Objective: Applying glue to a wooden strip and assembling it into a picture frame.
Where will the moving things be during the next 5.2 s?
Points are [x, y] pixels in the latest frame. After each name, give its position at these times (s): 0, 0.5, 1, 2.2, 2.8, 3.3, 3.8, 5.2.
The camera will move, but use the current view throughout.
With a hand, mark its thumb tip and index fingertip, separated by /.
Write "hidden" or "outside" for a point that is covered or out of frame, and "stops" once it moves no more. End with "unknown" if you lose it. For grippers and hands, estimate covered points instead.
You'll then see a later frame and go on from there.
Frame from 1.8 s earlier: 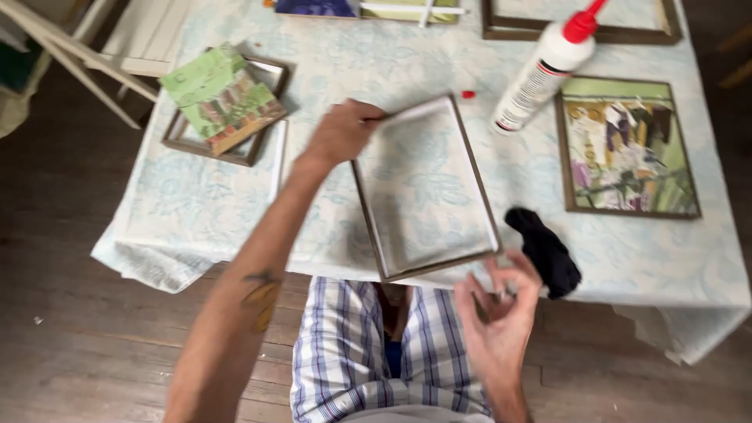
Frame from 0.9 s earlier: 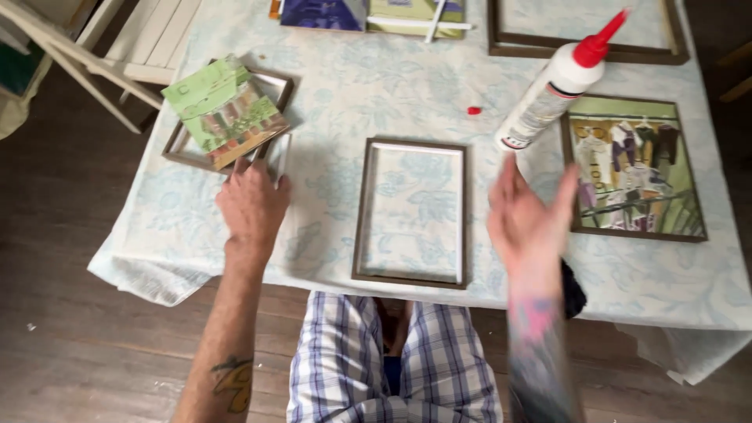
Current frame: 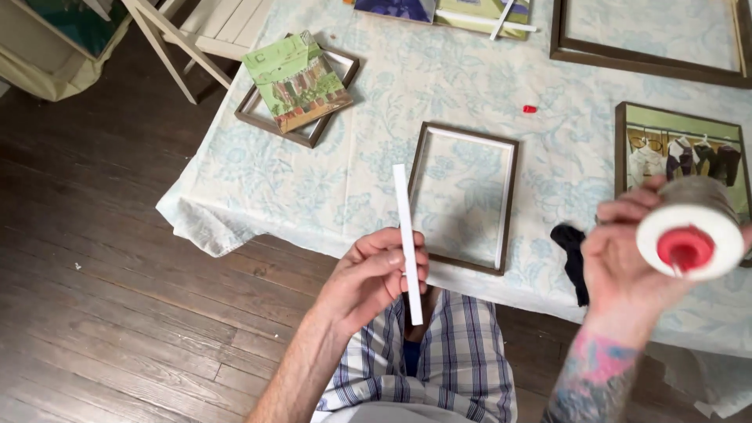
white wooden strip: [408, 244] [428, 273] [437, 279] [445, 270] [445, 274] [448, 263] [468, 280] [480, 280]
white glue bottle with red nozzle: [691, 227] [669, 298] [658, 297] [652, 298] [650, 291] [690, 294] [668, 272] [667, 265]
left hand: [404, 258]/[421, 241] [426, 293]/[440, 270] [437, 309]/[436, 284] [440, 289]/[456, 272] [440, 287]/[464, 272] [441, 276]/[451, 255] [459, 288]/[470, 266] [470, 290]/[480, 266]
right hand: [741, 240]/[662, 182] [720, 299]/[627, 244] [709, 298]/[618, 246] [646, 268]/[617, 250] [722, 299]/[618, 250] outside/[738, 224] outside/[674, 210] [747, 264]/[743, 185]

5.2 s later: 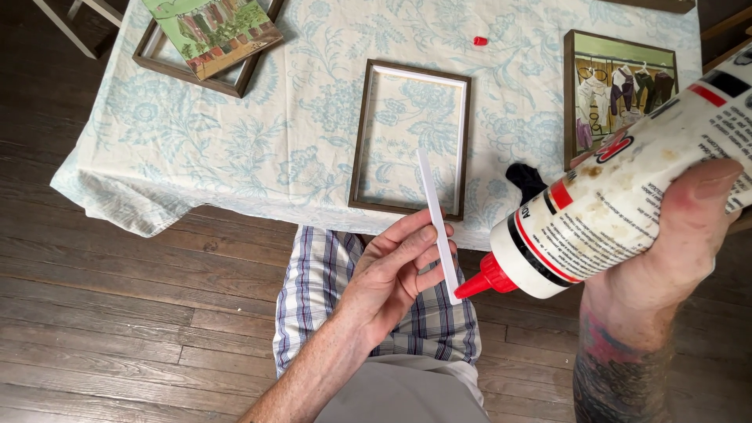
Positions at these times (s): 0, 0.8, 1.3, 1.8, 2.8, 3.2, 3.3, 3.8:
white wooden strip: [438, 227] [446, 232] [455, 245] [468, 262] [478, 292] [445, 272] [435, 266] [408, 232]
white glue bottle with red nozzle: [629, 188] [632, 184] [635, 161] [646, 149] [671, 114] outside outside outside
left hand: [428, 238]/[437, 213] [435, 244]/[443, 218] [442, 257]/[453, 228] [457, 273]/[470, 248] [468, 300]/[484, 275] [437, 277]/[453, 255] [426, 271]/[440, 248] [398, 236]/[410, 216]
right hand: [717, 175]/[701, 95] [732, 174]/[702, 74] [729, 144]/[701, 61] [749, 116]/[688, 109] outside/[724, 57] outside outside [551, 32]/[551, 10]

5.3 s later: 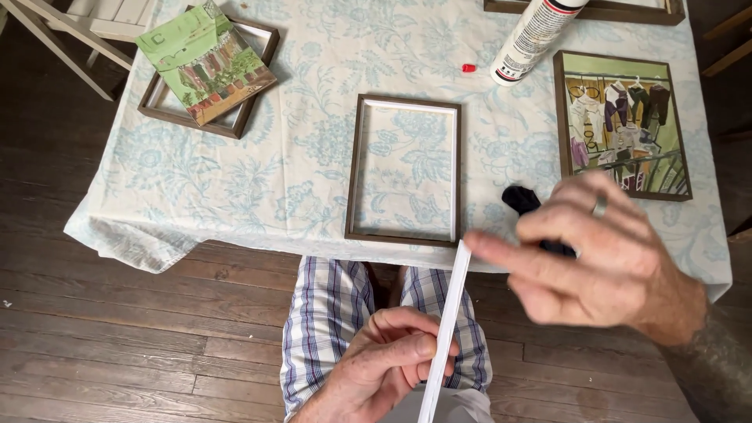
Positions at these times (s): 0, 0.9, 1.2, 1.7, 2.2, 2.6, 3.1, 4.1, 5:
white wooden strip: [445, 333] [446, 332] [447, 335] [449, 330] [447, 329] [442, 318] stops
left hand: [431, 343]/[441, 329] [431, 346]/[443, 330] [432, 347]/[443, 330] [433, 342]/[446, 326] [431, 342]/[446, 326] [428, 330]/[440, 315] [428, 322]/[441, 304] [428, 324]/[439, 307] [427, 337]/[440, 316]
right hand: [512, 264]/[487, 241] [509, 290]/[485, 272] [523, 255]/[501, 234] [508, 279]/[480, 257] [509, 296]/[472, 277] [532, 282]/[492, 244] [513, 349]/[442, 307] [520, 339]/[448, 277] [541, 344]/[467, 271]

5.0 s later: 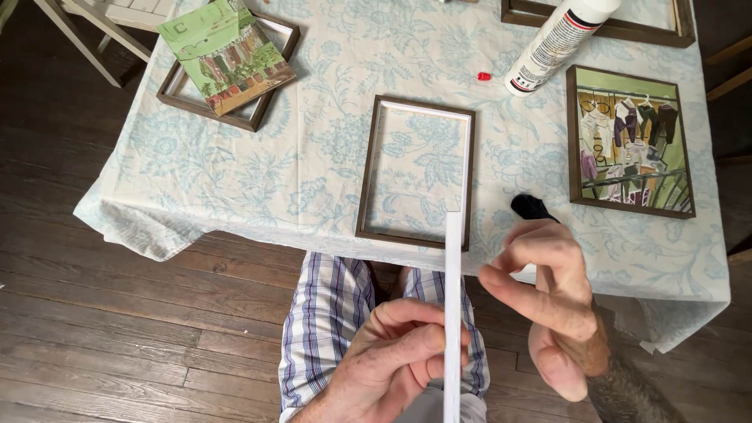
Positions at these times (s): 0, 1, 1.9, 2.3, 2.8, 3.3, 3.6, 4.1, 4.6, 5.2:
white wooden strip: [452, 317] [461, 323] [463, 321] [461, 316] [453, 308] [444, 301] [440, 294] [437, 274] stops
left hand: [441, 337]/[453, 318] [447, 340]/[460, 319] [449, 339]/[462, 316] [444, 332]/[456, 311] [437, 325]/[445, 300] [432, 315]/[444, 296] [428, 307]/[441, 289] [425, 290]/[434, 267] [424, 287]/[434, 265] [426, 290]/[439, 270]
right hand: [560, 348]/[487, 274] [584, 373]/[481, 264] [573, 366]/[483, 281] [561, 372]/[478, 305] outside/[465, 329] outside/[458, 368] [475, 420]/[446, 387] outside/[454, 355] outside/[451, 373] outside/[457, 376]

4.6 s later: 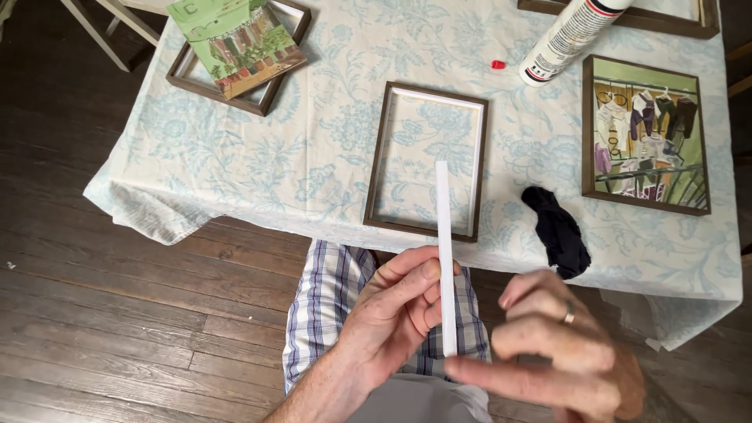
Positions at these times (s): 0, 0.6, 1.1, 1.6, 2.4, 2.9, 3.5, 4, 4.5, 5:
white wooden strip: [447, 262] [447, 263] [457, 280] [460, 286] [464, 297] [463, 301] [468, 311] [460, 315] [463, 319] [464, 320]
left hand: [431, 272]/[441, 251] [433, 275]/[446, 256] [441, 291]/[453, 272] [446, 300]/[457, 282] [446, 309]/[457, 290] [448, 314]/[457, 295] [453, 325]/[462, 309] [448, 324]/[456, 309] [449, 327]/[458, 315] [450, 331]/[459, 317]
right hand: outside/[458, 356] outside/[464, 360] [551, 382]/[463, 328] [552, 399]/[466, 332] [564, 407]/[473, 315] [558, 403]/[476, 322] [576, 357]/[485, 284] [596, 348]/[507, 276] [606, 332]/[504, 256] [605, 276]/[522, 219]

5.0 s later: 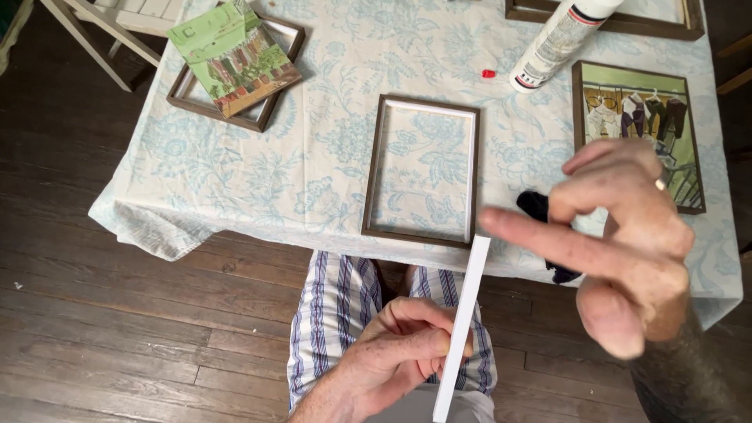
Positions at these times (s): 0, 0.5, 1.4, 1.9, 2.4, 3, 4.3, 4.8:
white wooden strip: [461, 330] [443, 298] [443, 284] [440, 286] [444, 293] [447, 297] [455, 317] [460, 325]
left hand: [447, 341]/[455, 328] [435, 309]/[444, 295] [431, 301]/[443, 287] [428, 300]/[441, 286] [431, 307]/[442, 294] [433, 311]/[445, 297] [437, 330]/[448, 314] [440, 336]/[450, 319]
right hand: [588, 284]/[508, 231] [609, 383]/[507, 294] outside/[445, 342] outside/[443, 350] outside/[446, 354] [435, 402]/[466, 398] [462, 390]/[449, 378] [450, 361]/[473, 357]

